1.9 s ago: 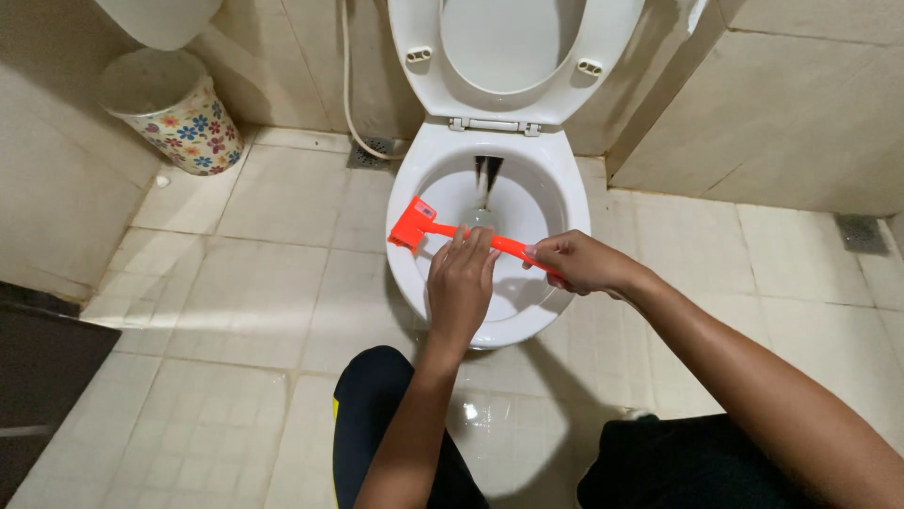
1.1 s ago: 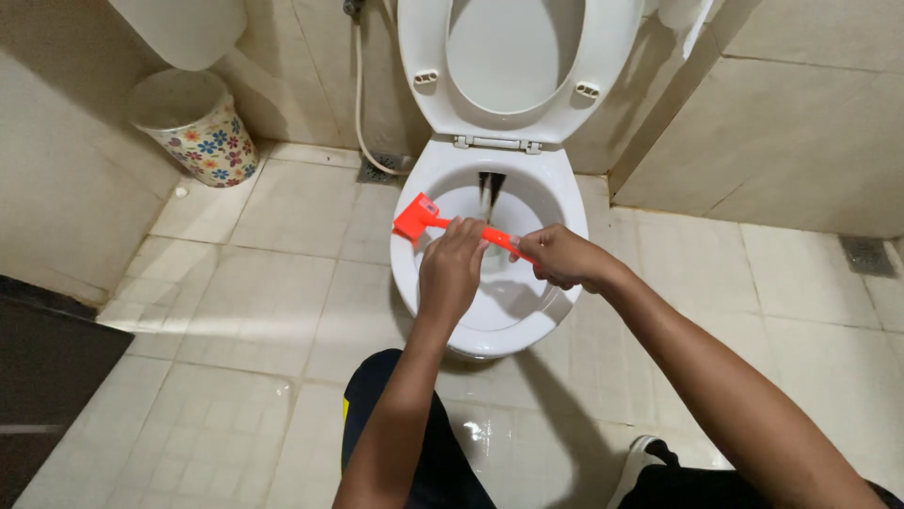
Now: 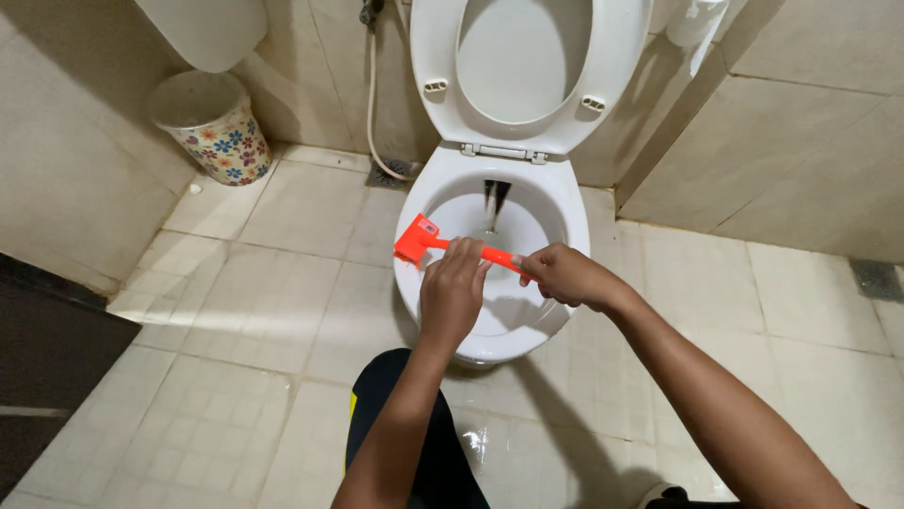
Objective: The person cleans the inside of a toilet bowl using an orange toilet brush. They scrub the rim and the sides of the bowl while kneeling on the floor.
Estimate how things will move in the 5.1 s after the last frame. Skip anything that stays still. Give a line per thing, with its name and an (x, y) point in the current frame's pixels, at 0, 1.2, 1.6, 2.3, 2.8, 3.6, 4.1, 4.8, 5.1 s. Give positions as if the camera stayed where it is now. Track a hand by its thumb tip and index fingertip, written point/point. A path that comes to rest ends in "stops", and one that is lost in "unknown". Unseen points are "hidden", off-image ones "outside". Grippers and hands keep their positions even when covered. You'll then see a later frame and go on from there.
orange toilet brush: (445, 245) (447, 206) (446, 199) (445, 201) (465, 263) (469, 272) (456, 255) (451, 256) (461, 273)
left hand: (488, 265)/(479, 244) (482, 227)/(476, 206) (482, 219)/(475, 197) (488, 214)/(477, 194) (522, 265)/(506, 248) (527, 264)/(508, 249) (510, 246)/(491, 231) (503, 252)/(483, 236) (513, 267)/(493, 252)
right hand: (514, 260)/(530, 290) (505, 221)/(522, 250) (508, 210)/(524, 238) (513, 202)/(537, 224) (542, 243)/(571, 260) (540, 236)/(571, 249) (522, 221)/(549, 237) (515, 232)/(542, 244) (529, 243)/(560, 257)

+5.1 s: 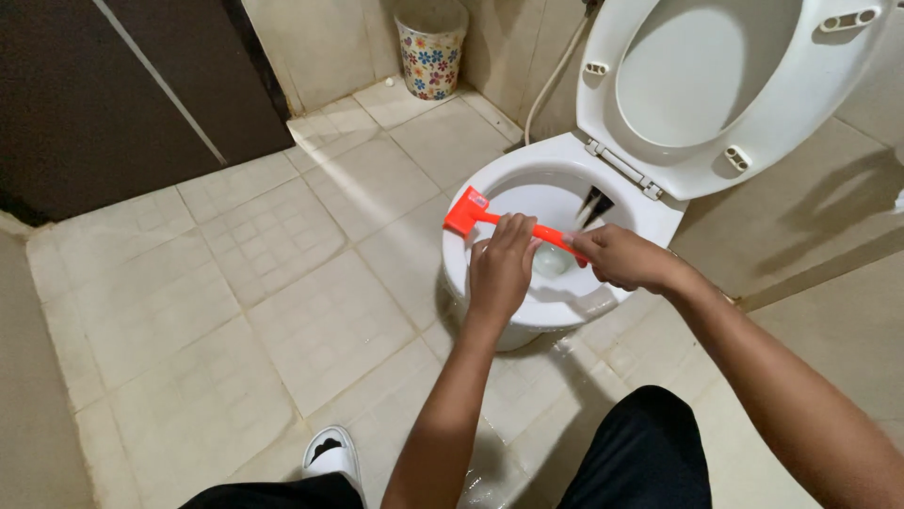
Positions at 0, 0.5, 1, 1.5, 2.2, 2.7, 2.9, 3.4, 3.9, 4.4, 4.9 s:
orange toilet brush: (496, 219) (508, 212) (497, 243) (503, 265) (459, 250) (496, 250) (503, 249) (503, 213) (512, 210) (509, 237) (507, 235)
left hand: (540, 243)/(531, 219) (553, 230)/(545, 210) (552, 253)/(538, 234) (564, 270)/(547, 249) (504, 265)/(492, 245) (539, 280)/(532, 254) (545, 276)/(538, 251) (538, 241)/(534, 218) (542, 241)/(542, 219) (544, 267)/(539, 245) (539, 265)/(536, 247)
right hand: (568, 234)/(590, 269) (581, 225)/(597, 257) (580, 239)/(610, 269) (592, 249)/(625, 277) (533, 264)/(552, 284) (572, 298)/(567, 269) (576, 291)/(568, 262) (561, 260)/(560, 234) (563, 264)/(566, 238) (559, 292)/(561, 263) (551, 296)/(557, 268)

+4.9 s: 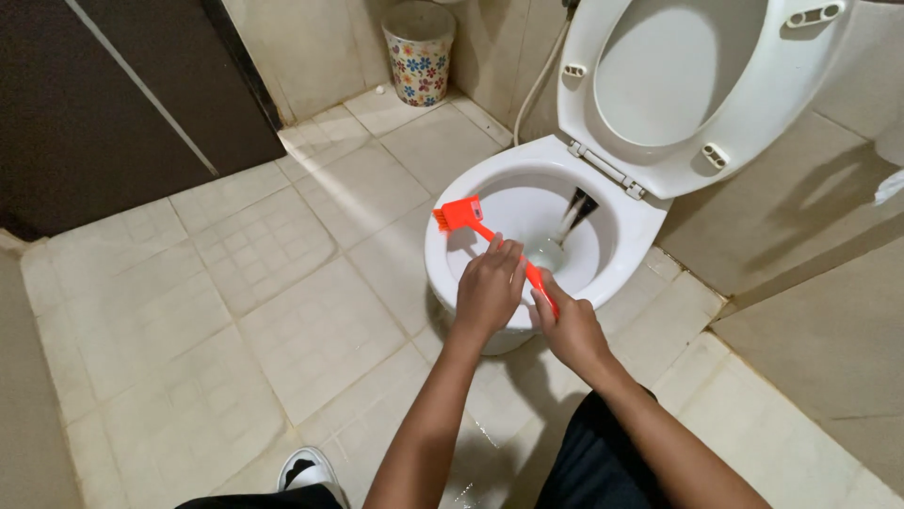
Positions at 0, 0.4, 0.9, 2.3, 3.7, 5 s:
orange toilet brush: (489, 235) (498, 215) (490, 221) (490, 204) (566, 326) (630, 290)
left hand: (522, 264)/(518, 246) (528, 238)/(526, 228) (518, 248)/(518, 233) (506, 233)/(512, 220) (592, 383)/(609, 341) (642, 330)/(657, 314)
right hand: (535, 294)/(540, 266) (536, 273)/(543, 245) (533, 280)/(539, 253) (519, 266)/(531, 246) (628, 408)/(642, 379) (644, 369)/(668, 353)

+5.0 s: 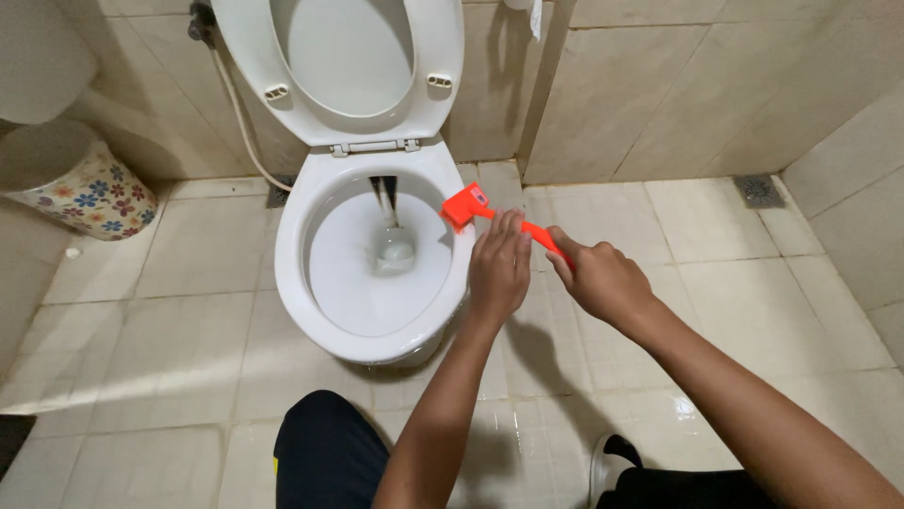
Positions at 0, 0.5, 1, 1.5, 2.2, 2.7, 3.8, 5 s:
orange toilet brush: (492, 215) (497, 243) (500, 223) (490, 215) (481, 189) (481, 181) (499, 235) (488, 189)
left hand: (525, 235)/(521, 214) (539, 268)/(528, 239) (535, 241)/(530, 220) (520, 236)/(515, 215) (510, 206)/(508, 190) (508, 198)/(506, 183) (543, 260)/(530, 229) (523, 211)/(514, 187)
right hand: (552, 259)/(551, 233) (564, 275)/(560, 247) (561, 259)/(560, 235) (545, 263)/(546, 236) (533, 232)/(538, 213) (528, 224)/(532, 200) (569, 272)/(569, 244) (541, 228)/(543, 206)

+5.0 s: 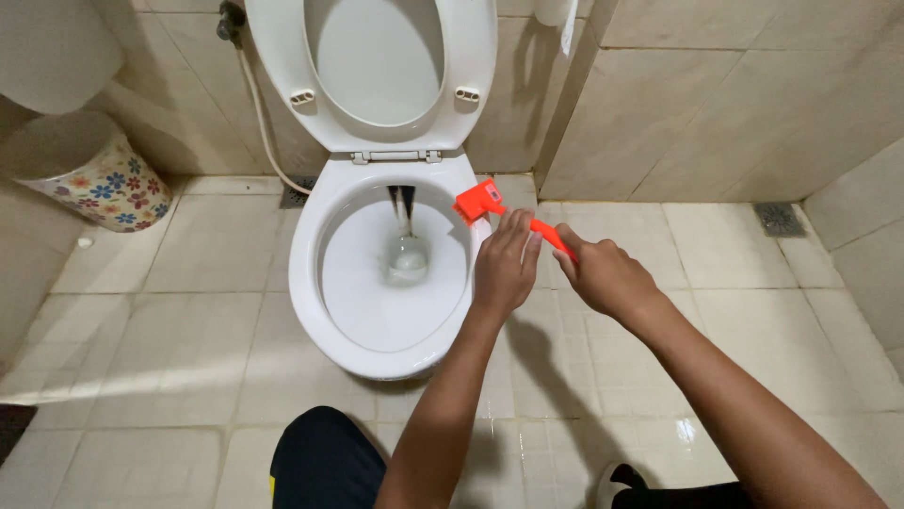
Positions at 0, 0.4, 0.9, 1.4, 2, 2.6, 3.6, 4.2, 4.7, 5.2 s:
orange toilet brush: (503, 212) (508, 275) (518, 264) (507, 241) (507, 239) (503, 254) (514, 270) (507, 282) (504, 245) (487, 190)
left hand: (538, 236)/(529, 212) (553, 308)/(541, 273) (558, 292)/(550, 263) (535, 265)/(535, 244) (537, 262)/(537, 241) (532, 283)/(532, 258) (546, 298)/(543, 270) (539, 309)/(535, 281) (524, 263)/(526, 244) (507, 203)/(509, 189)
right hand: (557, 256)/(559, 232) (579, 321)/(577, 289) (583, 308)/(584, 280) (562, 290)/(567, 267) (565, 290)/(571, 262) (562, 316)/(566, 285) (575, 322)/(577, 291) (570, 336)/(572, 305) (552, 293)/(559, 271) (531, 233)/(537, 215)

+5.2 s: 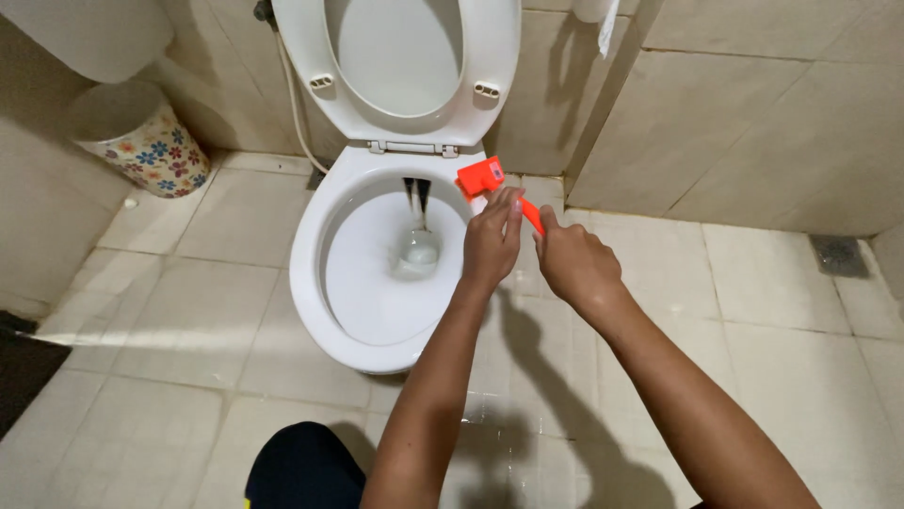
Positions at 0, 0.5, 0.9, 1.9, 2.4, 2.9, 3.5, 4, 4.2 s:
orange toilet brush: (497, 189) (501, 170) (516, 201) (492, 331) (416, 368) (402, 361) (352, 348) (368, 361) (374, 363)
left hand: (516, 205)/(521, 191) (522, 182)/(522, 169) (549, 209)/(542, 195) (554, 344)/(526, 315) (476, 370)/(446, 349) (461, 360)/(432, 338) (393, 349)/(377, 329) (436, 363)/(399, 342) (441, 363)/(405, 341)
right hand: (536, 238)/(547, 221) (546, 212)/(552, 189) (578, 236)/(575, 205) (591, 352)/(571, 311) (512, 377)/(491, 339) (497, 363)/(477, 326) (431, 371)/(411, 333) (464, 372)/(444, 340) (468, 372)/(447, 343)

